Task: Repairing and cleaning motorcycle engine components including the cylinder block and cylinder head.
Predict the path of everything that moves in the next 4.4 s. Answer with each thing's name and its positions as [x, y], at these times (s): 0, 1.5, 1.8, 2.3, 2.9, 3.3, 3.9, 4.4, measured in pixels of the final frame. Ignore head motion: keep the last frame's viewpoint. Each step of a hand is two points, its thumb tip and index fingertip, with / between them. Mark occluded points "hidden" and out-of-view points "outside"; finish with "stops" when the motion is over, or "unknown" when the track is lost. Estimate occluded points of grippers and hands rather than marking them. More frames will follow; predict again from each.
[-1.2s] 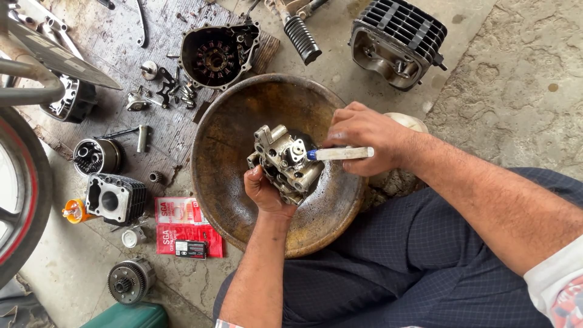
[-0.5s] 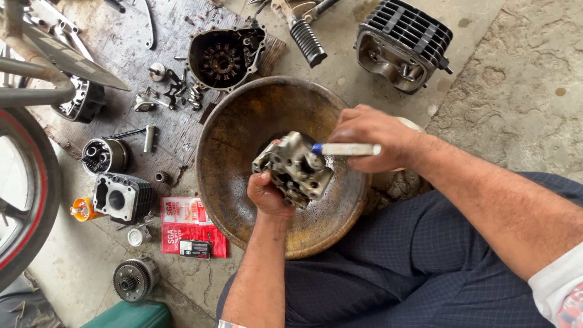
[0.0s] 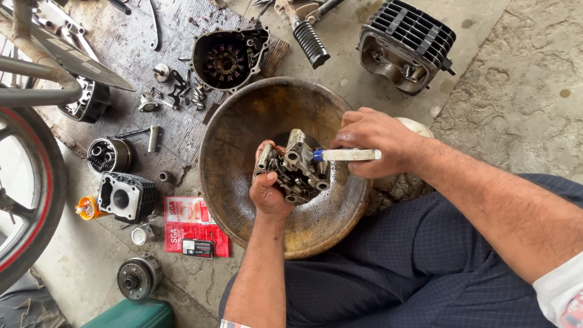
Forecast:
silver rocker arm holder assembly: [293, 167] [291, 159] [290, 157] [288, 157] [286, 156] [284, 154] [276, 152] [279, 155]
left hand: [273, 175]/[272, 141] [286, 170]/[260, 144] [285, 171]/[257, 147] [286, 171]/[255, 149] [284, 169]/[255, 148] [267, 162]/[255, 145] [254, 162]/[264, 144] [256, 163]/[273, 144]
right hand: [355, 167]/[330, 149] [344, 158]/[331, 136] [348, 151]/[338, 131] [346, 150]/[335, 130] [347, 158]/[330, 140] [351, 164]/[326, 150] [350, 169]/[329, 153] [348, 170]/[332, 156]

